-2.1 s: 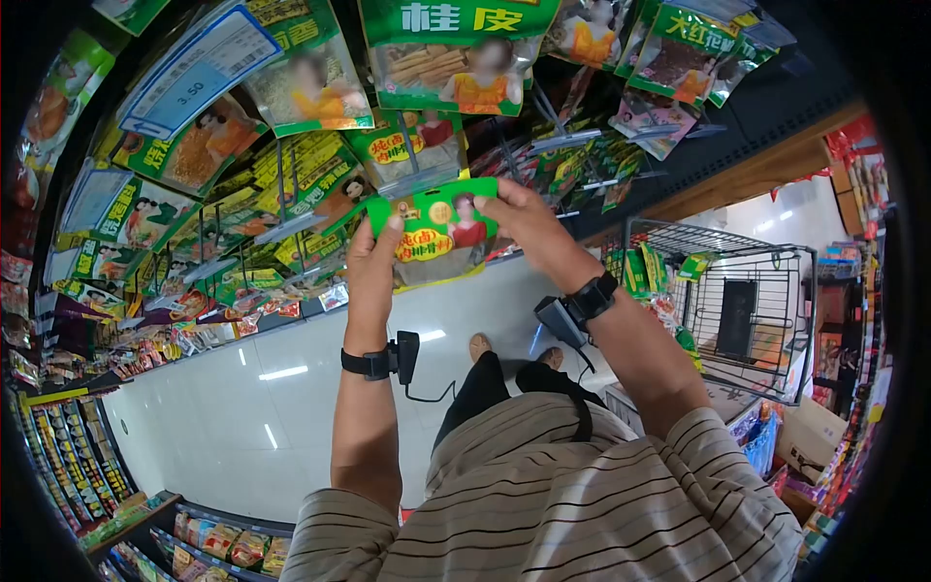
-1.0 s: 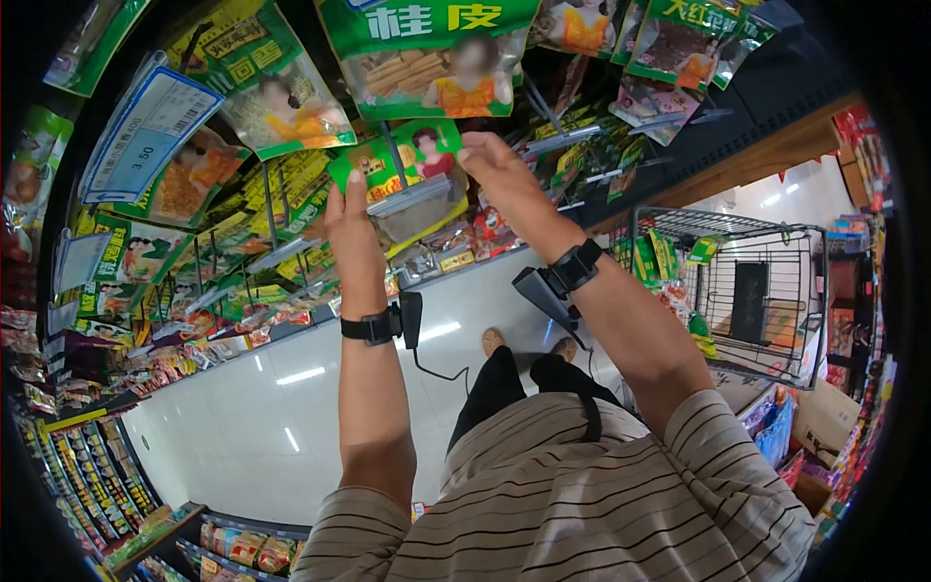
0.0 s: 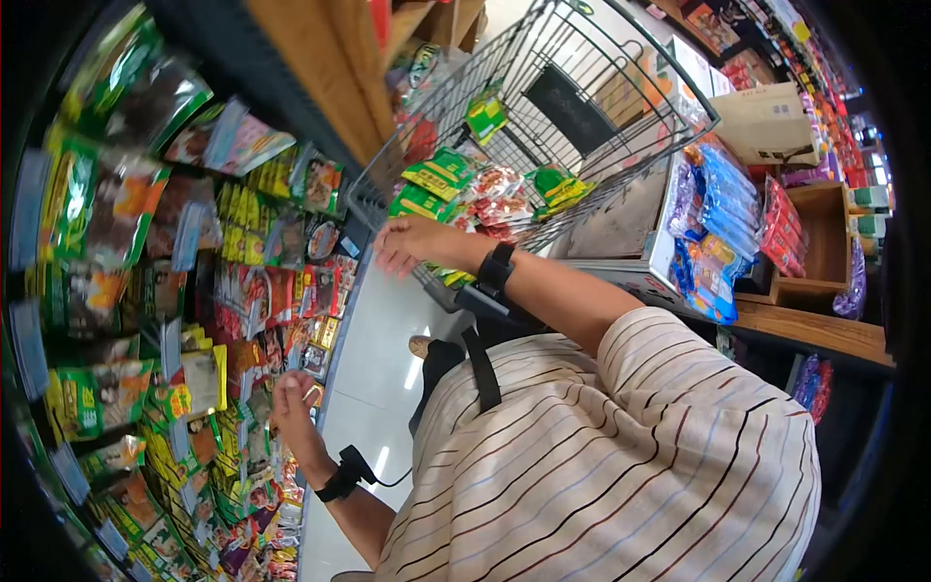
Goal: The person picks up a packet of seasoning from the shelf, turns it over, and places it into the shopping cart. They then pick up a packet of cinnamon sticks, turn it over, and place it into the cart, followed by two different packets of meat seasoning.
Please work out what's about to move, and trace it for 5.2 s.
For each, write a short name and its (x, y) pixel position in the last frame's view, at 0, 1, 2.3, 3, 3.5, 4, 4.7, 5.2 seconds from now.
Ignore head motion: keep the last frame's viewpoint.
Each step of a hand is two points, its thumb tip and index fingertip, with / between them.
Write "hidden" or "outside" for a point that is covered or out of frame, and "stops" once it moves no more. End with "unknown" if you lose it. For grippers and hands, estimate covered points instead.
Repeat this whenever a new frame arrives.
green stew meat seasoning packet: (486, 115) (481, 114) (518, 91) (312, 413) (250, 417) (242, 417) (240, 422) (234, 407)
left hand: (288, 381)/(295, 373) (415, 241)/(411, 259) (311, 329)/(318, 313) (268, 467)/(265, 444) (228, 470)/(232, 458) (240, 479)/(209, 455) stops
right hand: (381, 241)/(381, 250) (481, 90)/(479, 96) (535, 87)/(524, 103) (268, 474)/(268, 465) (250, 447)/(244, 426) (258, 445)/(249, 435) (232, 446)/(230, 430) (220, 447)/(218, 428)

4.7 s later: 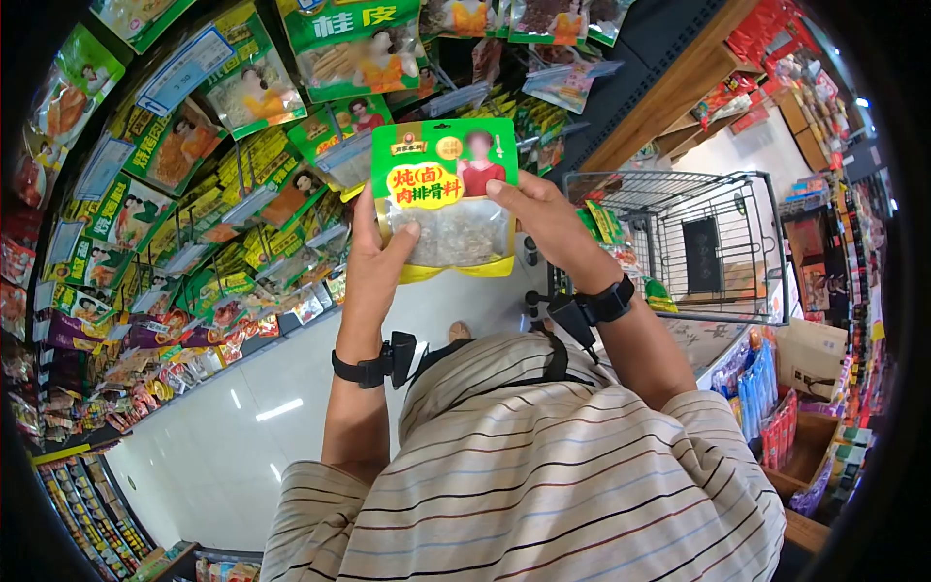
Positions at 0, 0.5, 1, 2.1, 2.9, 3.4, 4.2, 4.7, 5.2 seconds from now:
green stew meat seasoning packet: (444, 196) (463, 181) (436, 189) (435, 195) (436, 186) (431, 187) (421, 199) (443, 196) (471, 209)
left hand: (419, 224)/(384, 178) (411, 225)/(374, 184) (464, 234)/(449, 196) (379, 197)/(416, 180) (376, 199)/(405, 184) (373, 200)/(400, 186) (378, 209)/(398, 198) (449, 217)/(439, 208) (427, 217)/(419, 203)
right hand: (493, 184)/(474, 181) (511, 168)/(488, 165) (459, 220)/(446, 202) (500, 180)/(477, 185) (499, 172)/(475, 177) (490, 170)/(466, 174) (497, 168)/(483, 174) (454, 214)/(449, 185) (499, 201)/(483, 204)

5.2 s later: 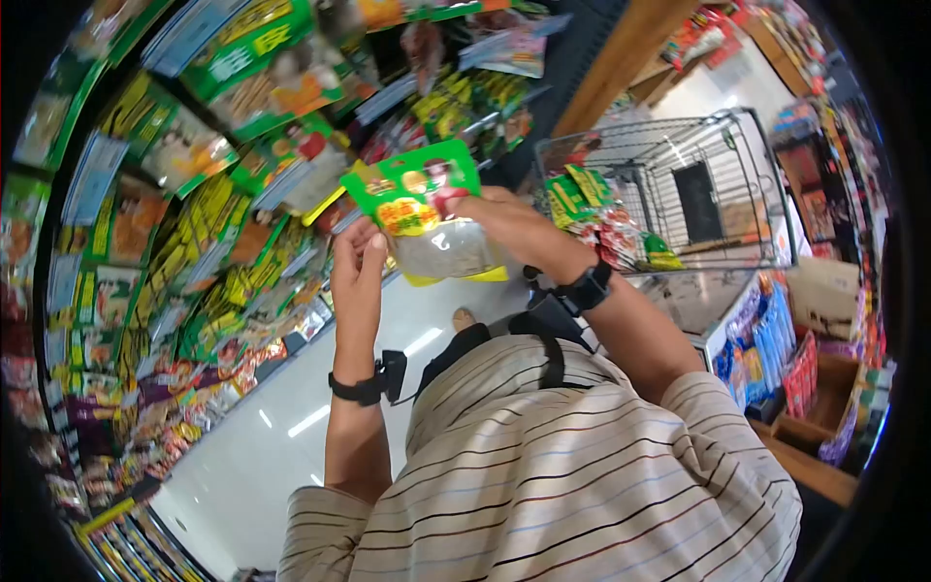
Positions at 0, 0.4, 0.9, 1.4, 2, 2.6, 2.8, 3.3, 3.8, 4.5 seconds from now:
green stew meat seasoning packet: (426, 215) (407, 247) (351, 242) (318, 221) (313, 210) (301, 187) (298, 182) (305, 175) stops
left hand: (378, 238)/(371, 221) (373, 258)/(376, 241) (312, 250)/(320, 237) (281, 225)/(293, 217) (273, 220)/(283, 210) (273, 203)/(277, 194) (269, 206)/(275, 199) (279, 227)/(281, 227) (439, 228)/(438, 231) (616, 177)/(606, 178)
right hand: (450, 205)/(437, 209) (427, 226)/(416, 230) (419, 214)/(409, 217) (409, 208)/(399, 209) (420, 205)/(409, 211) (448, 208)/(437, 213) (474, 206)/(458, 210) (525, 210)/(508, 211) (579, 219)/(562, 223) (676, 177)/(665, 178)

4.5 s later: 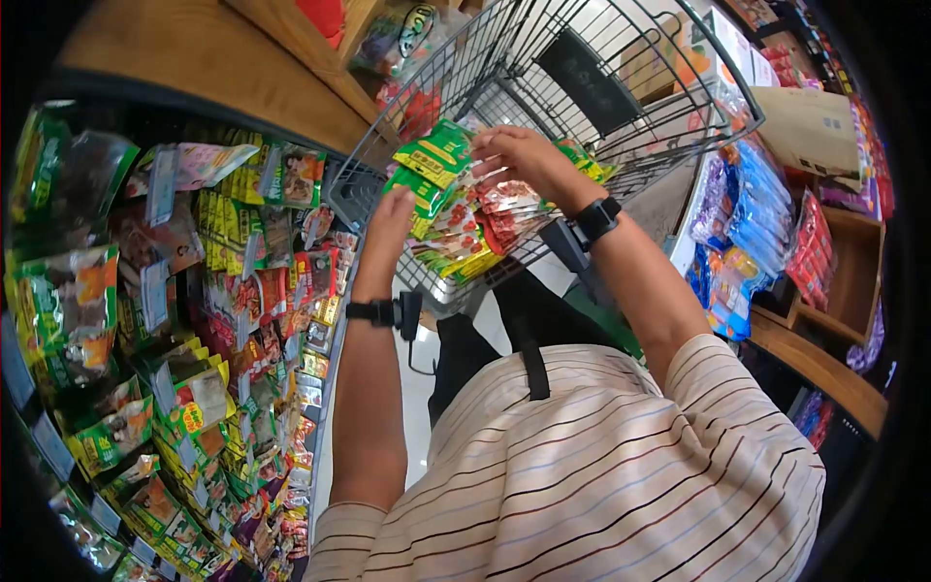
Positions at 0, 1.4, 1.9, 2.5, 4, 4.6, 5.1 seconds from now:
green and yellow cinnamon and star anise packet: (439, 151) (447, 143) (323, 266) (263, 368) (299, 364) (323, 371) (347, 363)
left hand: (411, 194)/(410, 188) (467, 147)/(471, 125) (266, 401)/(265, 370) (239, 490)/(244, 474) (265, 473)/(266, 451) (288, 475)/(288, 451) (306, 465)/(307, 441)
right hand: (488, 141)/(478, 146) (494, 148)/(481, 134) (288, 295)/(290, 307) (208, 440)/(220, 435) (232, 426)/(237, 416) (257, 426)/(260, 421) (284, 408)/(283, 406)

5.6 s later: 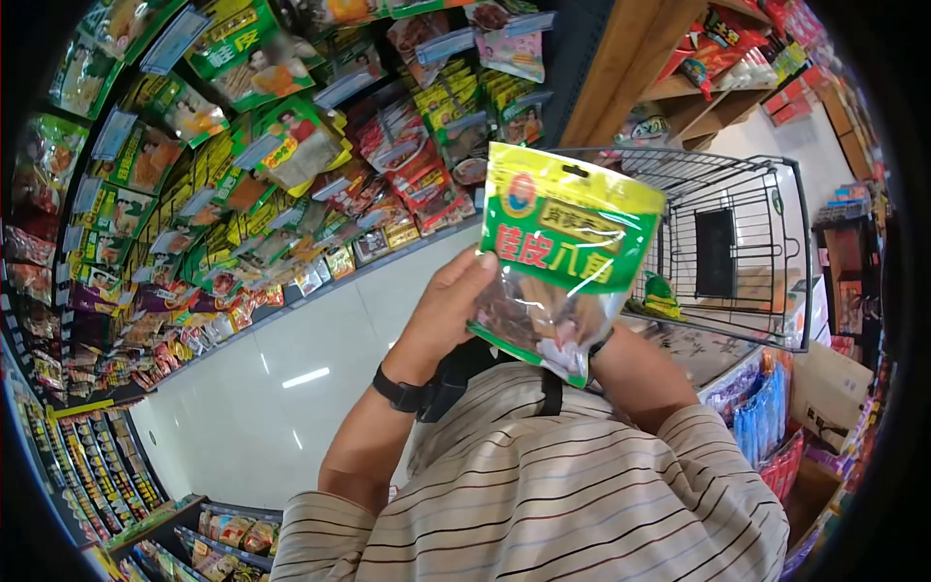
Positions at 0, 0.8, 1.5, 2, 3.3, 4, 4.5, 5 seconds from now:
green and yellow cinnamon and star anise packet: (560, 262) (534, 256) (530, 261) (537, 252) (492, 206) (492, 204) (506, 207) (486, 221)
left hand: (488, 256)/(507, 238) (504, 245)/(515, 239) (527, 251)/(530, 247) (525, 243)/(528, 242) (459, 189)/(491, 194) (470, 183)/(502, 189) (511, 187)/(514, 185) (460, 176)/(464, 177)
right hand: (514, 267)/(490, 270) (552, 276)/(536, 272) (604, 245)/(584, 246) (609, 237)/(596, 242) (570, 183)/(554, 185) (553, 199)/(545, 196) (503, 205)/(519, 181) (506, 184)/(499, 193)

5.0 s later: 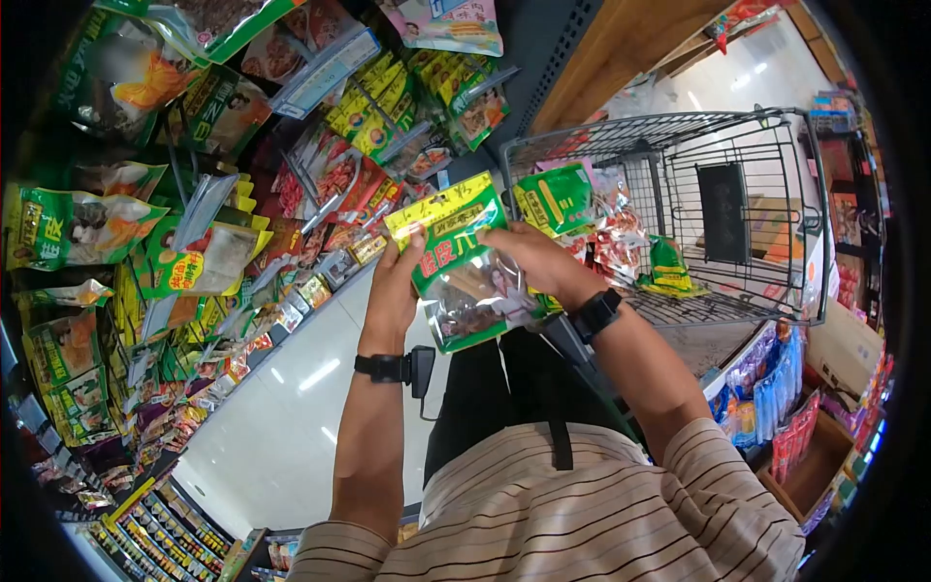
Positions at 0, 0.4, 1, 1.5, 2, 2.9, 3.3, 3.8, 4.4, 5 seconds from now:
green and yellow cinnamon and star anise packet: (463, 262) (433, 204) (412, 167) (404, 154) (400, 139) (400, 139) (400, 139) (400, 139) (400, 139) hidden
green and yellow cinnamon and star anise packet: (556, 199) (556, 199) (556, 199) (556, 199) (556, 199) (559, 190) (563, 199) (584, 178) (632, 253) (582, 277)
left hand: (417, 236)/(421, 226) (390, 176)/(396, 177) (371, 153)/(381, 149) (361, 154)/(373, 151) (371, 153)/(374, 153) (463, 281)/(451, 279) (479, 285)/(466, 285) (506, 287)/(495, 278) (594, 290)/(599, 275) (539, 353)/(549, 338)
right hand: (482, 235)/(474, 242) (452, 178)/(452, 187) (442, 136)/(441, 151) (444, 133)/(447, 136) (469, 180)/(464, 187) (548, 234)/(542, 211) (545, 241)/(541, 224) (623, 199)/(618, 190) (751, 216)/(721, 199) (692, 268)/(651, 276)

